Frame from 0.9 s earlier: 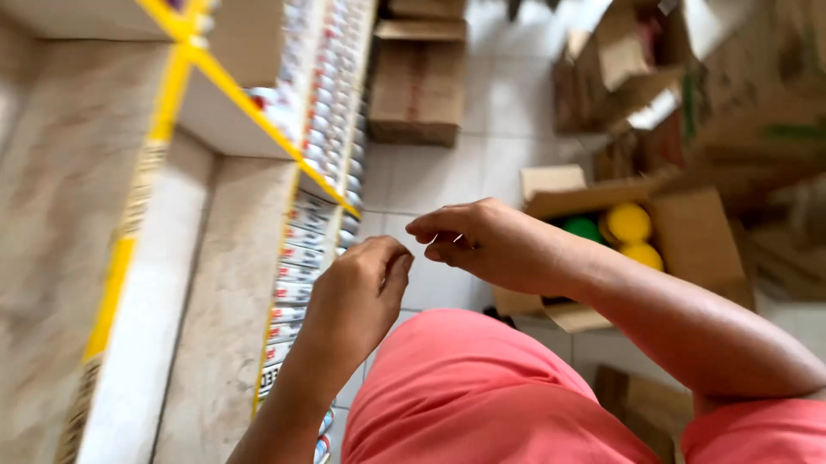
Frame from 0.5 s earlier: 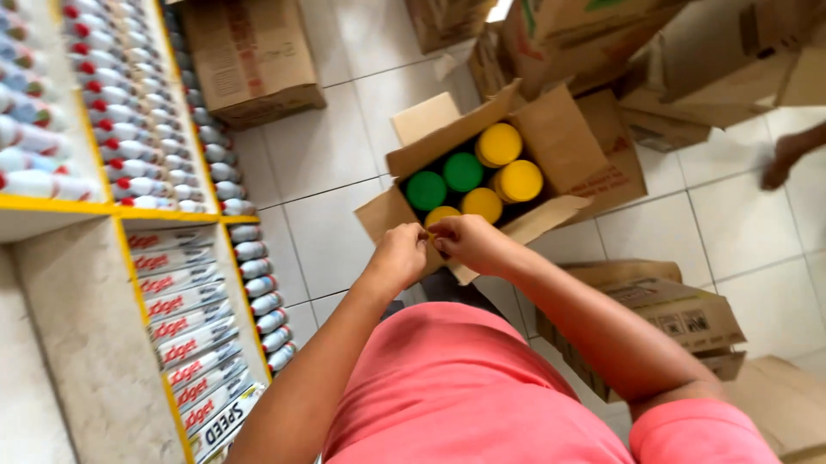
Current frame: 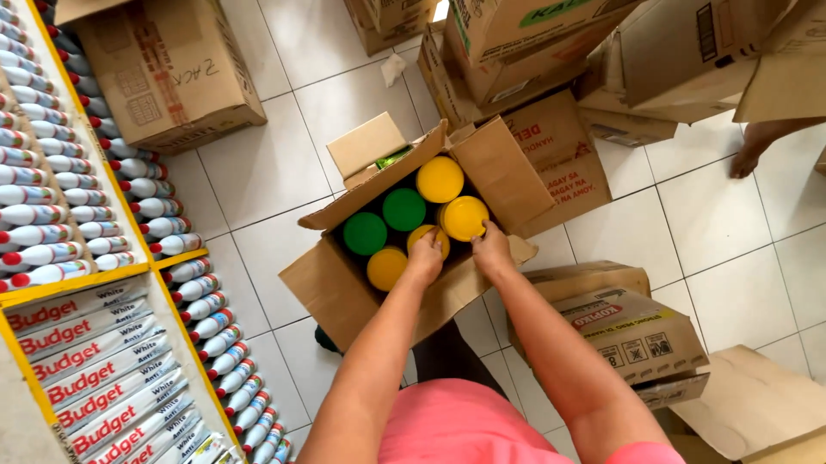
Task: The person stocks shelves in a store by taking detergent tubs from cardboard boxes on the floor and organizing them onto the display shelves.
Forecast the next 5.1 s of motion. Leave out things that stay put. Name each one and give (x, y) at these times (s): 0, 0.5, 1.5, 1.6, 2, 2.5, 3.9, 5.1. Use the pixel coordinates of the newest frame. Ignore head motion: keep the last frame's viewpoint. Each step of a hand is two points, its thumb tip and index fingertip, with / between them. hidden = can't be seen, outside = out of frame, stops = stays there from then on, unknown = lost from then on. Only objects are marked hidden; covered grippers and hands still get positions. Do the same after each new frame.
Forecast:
yellow Smart detergent tub: (465, 218) (463, 213) (294, 454) hidden hidden hidden hidden hidden
left hand: (439, 241)/(438, 226) (444, 214)/(440, 209) outside unknown

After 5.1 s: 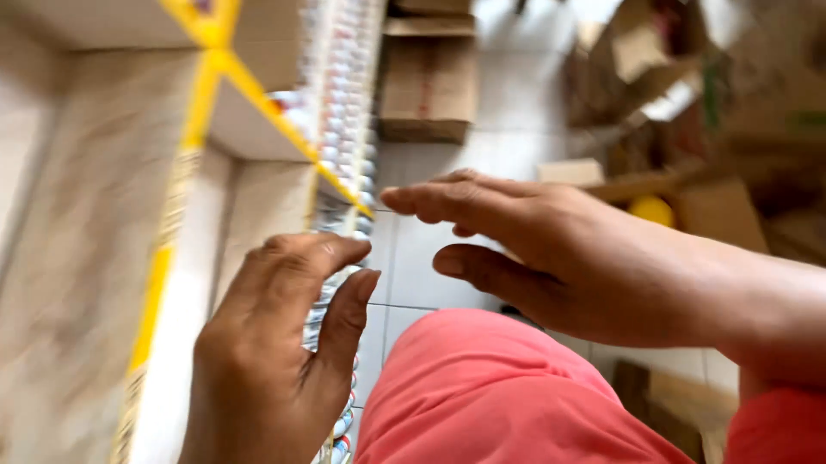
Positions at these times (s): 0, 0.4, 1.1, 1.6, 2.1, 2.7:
yellow Smart detergent tub: (606, 220) (606, 220) (606, 220) (577, 182) (662, 140) (612, 118)
left hand: (372, 279)/(354, 248) (529, 249)/(537, 236) (548, 190)/(542, 174) (560, 186)/(555, 183) (635, 143)/(631, 131) (549, 191)/(531, 140)
right hand: (445, 265)/(391, 198) (577, 243)/(555, 218) (579, 194)/(590, 190) (592, 189)/(598, 184) (677, 172)/(692, 141) (621, 188)/(662, 78)

